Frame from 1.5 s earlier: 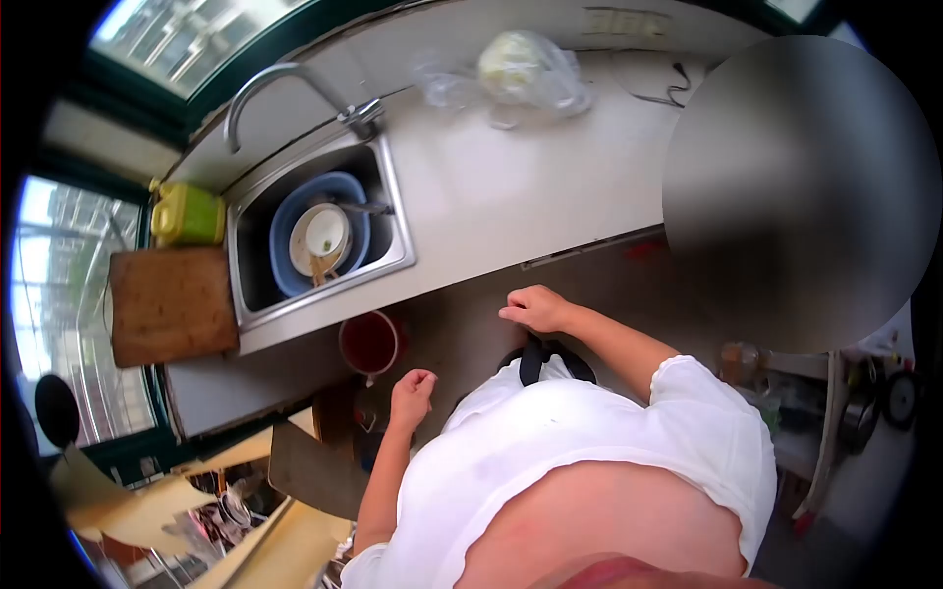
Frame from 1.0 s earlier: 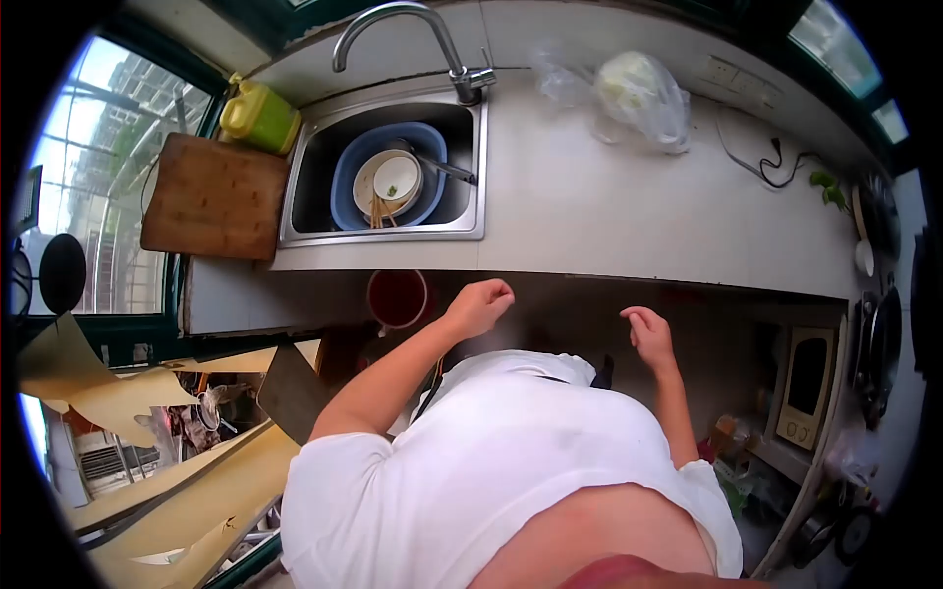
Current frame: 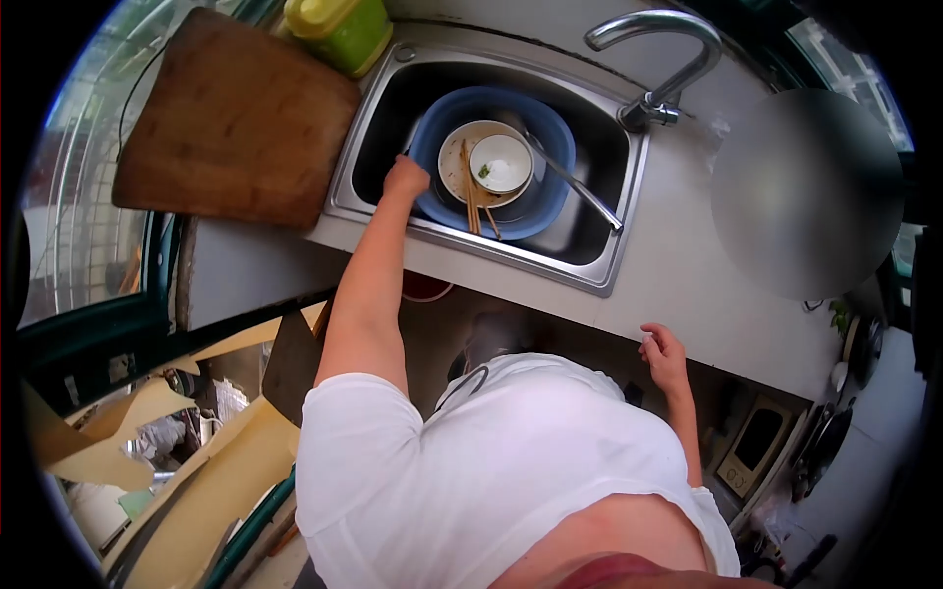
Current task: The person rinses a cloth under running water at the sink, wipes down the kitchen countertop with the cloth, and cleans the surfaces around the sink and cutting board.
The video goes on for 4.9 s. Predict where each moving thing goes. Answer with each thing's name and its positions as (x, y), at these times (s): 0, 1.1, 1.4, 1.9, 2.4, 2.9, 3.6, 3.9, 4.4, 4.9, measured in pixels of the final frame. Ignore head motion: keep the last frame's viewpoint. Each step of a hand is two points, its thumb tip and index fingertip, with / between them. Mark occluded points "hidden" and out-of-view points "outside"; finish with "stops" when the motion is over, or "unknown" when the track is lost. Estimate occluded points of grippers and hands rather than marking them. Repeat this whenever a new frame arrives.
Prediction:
blue plastic basin with dishes: (491, 163) (469, 163) (454, 151) (505, 165) (521, 177) (521, 177) hidden hidden hidden hidden
cabbage in a clear plastic bag: (761, 203) (761, 203) (761, 203) (761, 203) (761, 203) (766, 210) (778, 175) (794, 161) (770, 190) (776, 208)
left hand: (418, 173)/(408, 165) (403, 180)/(399, 178) (400, 175)/(394, 175) (517, 119)/(505, 104) (758, 316)/(760, 293) (781, 265)/(800, 261) (829, 149)/(829, 133) (840, 129)/(841, 116) (784, 153)/(789, 137) (842, 237)/(862, 228)
right hand: (647, 338)/(642, 330) (657, 350)/(658, 342) (665, 382)/(664, 377) (671, 444)/(669, 438) (686, 482)/(686, 477) (718, 446)/(717, 442) (752, 411)/(751, 406) (752, 412)/(751, 408) (750, 425)/(749, 420) (732, 459)/(734, 454)

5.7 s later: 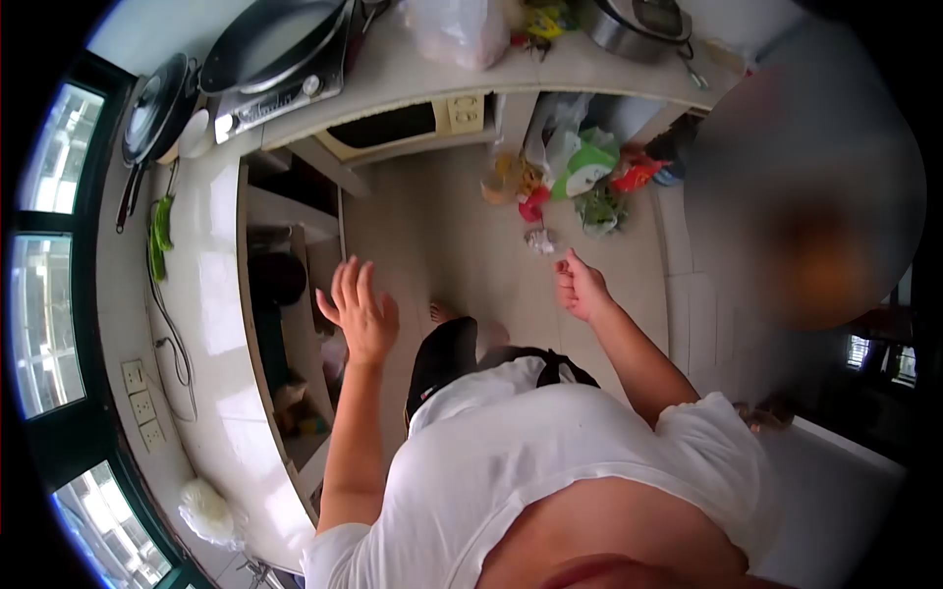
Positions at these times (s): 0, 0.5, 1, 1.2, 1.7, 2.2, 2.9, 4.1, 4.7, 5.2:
white plastic shopping bag: (460, 27) (460, 27) (428, 6) (422, 8) (419, 27) (423, 33) (427, 12) stops
beige cleaning cloth: hidden hidden hidden hidden (439, 3) outside outside outside outside outside
left hand: (382, 296)/(366, 264) (355, 209)/(347, 177) (387, 126)/(386, 124) (383, 65)/(416, 74) (392, 45)/(416, 46) (411, 31)/(427, 37) (396, 60)/(397, 89) outside outside outside
right hand: (567, 250)/(563, 270) (465, 33)/outside outside (399, 13)/(410, 4) (427, 5)/(406, 0) (432, 16)/(432, 22) outside outside (250, 573)/(247, 573) outside

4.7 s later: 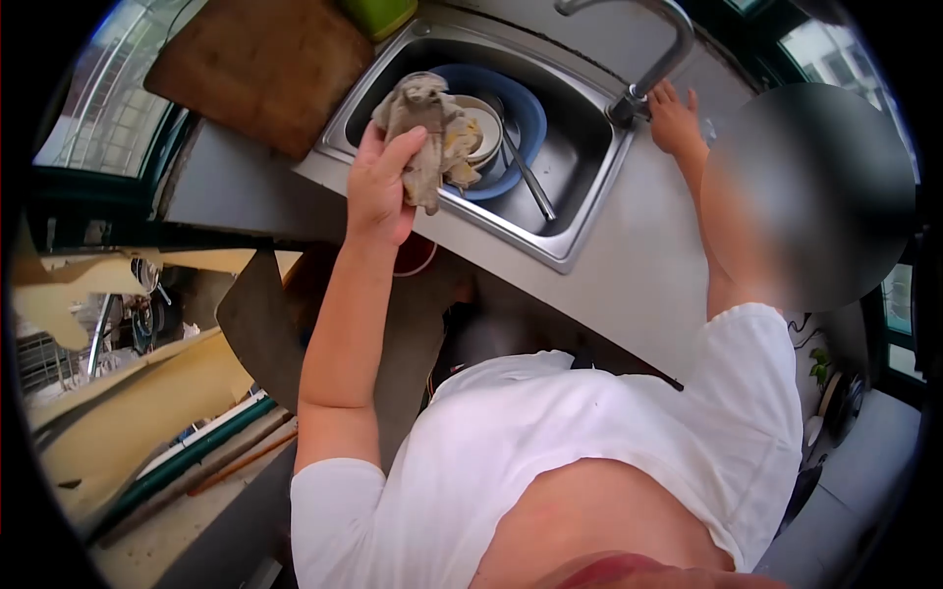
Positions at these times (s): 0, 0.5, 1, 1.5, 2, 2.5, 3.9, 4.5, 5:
beige cleaning cloth: (427, 135) (467, 75) (489, 72) (481, 73) (481, 75) (491, 85) (478, 103) (479, 90) (485, 99)
left hand: (419, 130)/(410, 101) (472, 50)/(481, 53) (500, 90)/(475, 54) (455, 51)/(456, 51) (440, 46)/(451, 48) (521, 73)/(521, 61) (466, 94)/(484, 94) (449, 84)/(477, 95) (483, 97)/(497, 97)
right hand: (663, 114)/(656, 94) (552, 105)/(549, 83) (501, 40)/(504, 47) (513, 72)/(523, 62) (531, 45)/(525, 45) (505, 47)/(502, 48) (470, 80)/(479, 89) (493, 54)/(492, 70) (489, 80)/(495, 95)

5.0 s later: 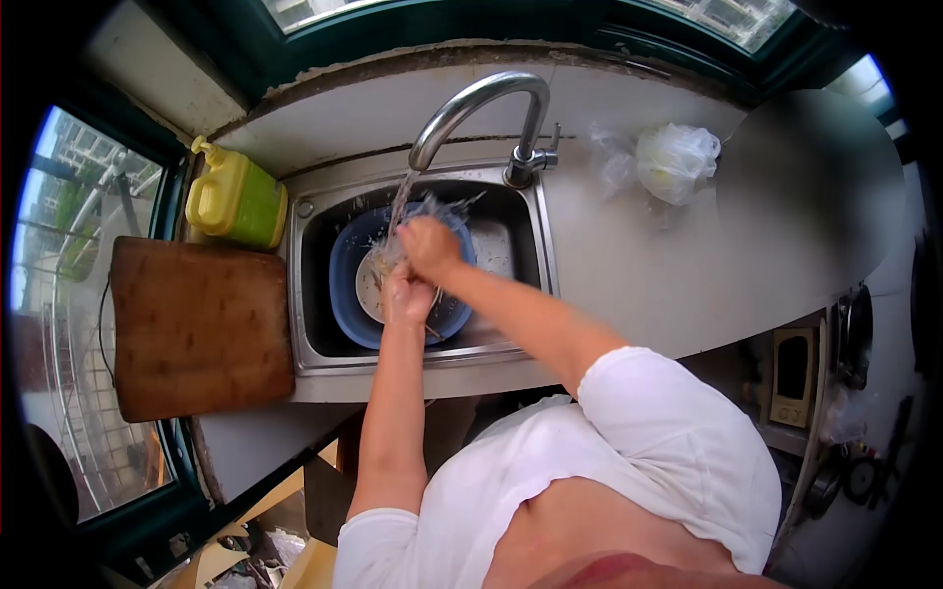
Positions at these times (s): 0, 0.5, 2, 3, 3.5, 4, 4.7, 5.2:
beige cleaning cloth: (404, 265) (395, 296) (389, 277) (399, 251) (379, 289) (392, 269) (394, 262) (394, 231)
left hand: (400, 256)/(410, 245) (396, 255)/(393, 250) (360, 257)/(372, 255) (382, 267)/(380, 262) (364, 261)/(379, 254) (367, 259)/(368, 239) (373, 260)/(364, 250) (388, 240)/(383, 217)
right hand: (395, 244)/(408, 251) (383, 258)/(377, 250) (389, 259)/(393, 251) (408, 208)/(411, 216) (374, 318)/(384, 308) (390, 249)/(389, 240) (392, 209)/(389, 213) (391, 207)/(378, 202)

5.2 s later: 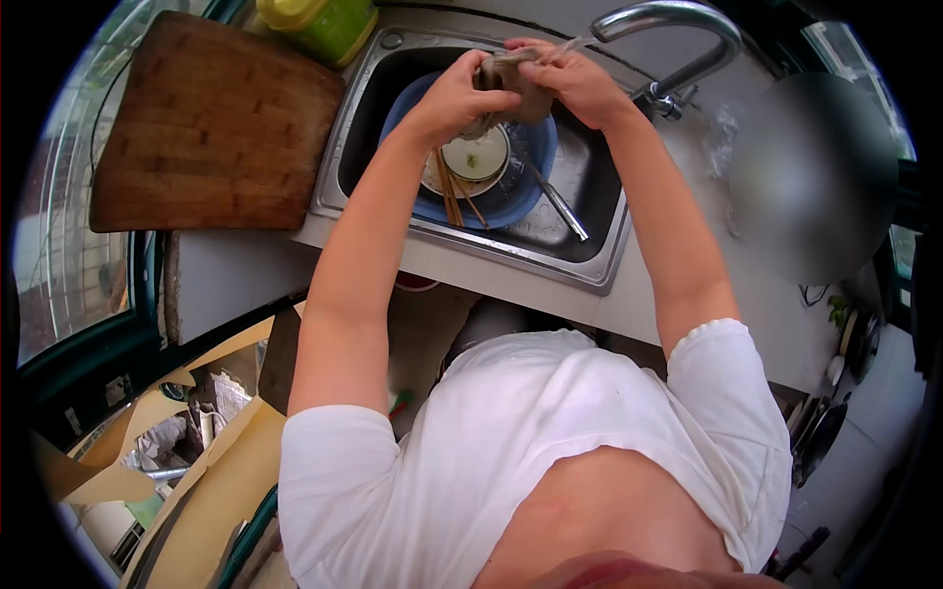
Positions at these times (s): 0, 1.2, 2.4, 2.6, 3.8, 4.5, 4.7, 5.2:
beige cleaning cloth: (514, 90) (467, 135) (465, 107) (486, 118) (533, 148) (506, 160) (512, 163) (526, 170)
left hand: (506, 95)/(507, 71) (467, 120)/(486, 115) (438, 87)/(484, 92) (472, 84)/(482, 90) (538, 144)/(552, 145) (539, 159)/(532, 153) (532, 167)/(531, 158) (551, 184)/(546, 164)
right hand: (525, 64)/(508, 53) (471, 114)/(480, 113) (479, 117)/(468, 94) (504, 134)/(497, 108) (542, 122)/(509, 107) (480, 127)/(459, 128) (477, 127)/(466, 130) (541, 152)/(540, 145)

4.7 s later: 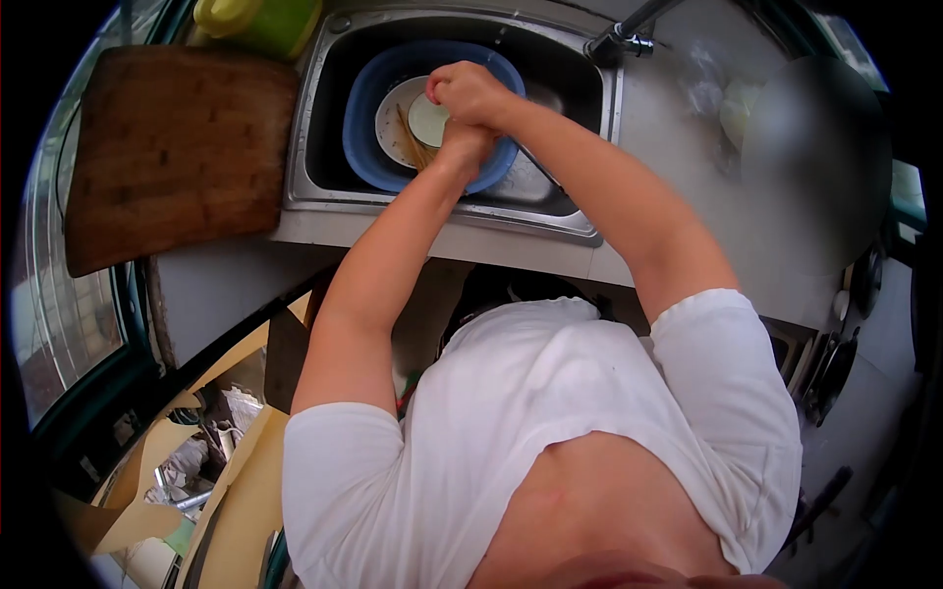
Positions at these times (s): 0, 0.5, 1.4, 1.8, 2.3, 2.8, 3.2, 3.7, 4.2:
beige cleaning cloth: (480, 122) (495, 128) (766, 397) (769, 421) (808, 319) (810, 309) (826, 301) (828, 290) (832, 245)
left hand: (501, 124)/(499, 115) (524, 138)/(516, 119) (775, 392)/(781, 383) (775, 396)/(775, 393) (812, 323)/(808, 303) (811, 303)/(806, 286) (836, 276)/(842, 263) (832, 252)/(836, 235) (832, 254)/(829, 242)
right hand: (437, 91)/(426, 97) (508, 106)/(506, 100) (754, 412)/(755, 408) (777, 435)/(777, 432) (822, 324)/(823, 326) (818, 295)/(824, 304) (823, 282)/(832, 276) (831, 274)/(838, 272) (832, 226)/(838, 221)

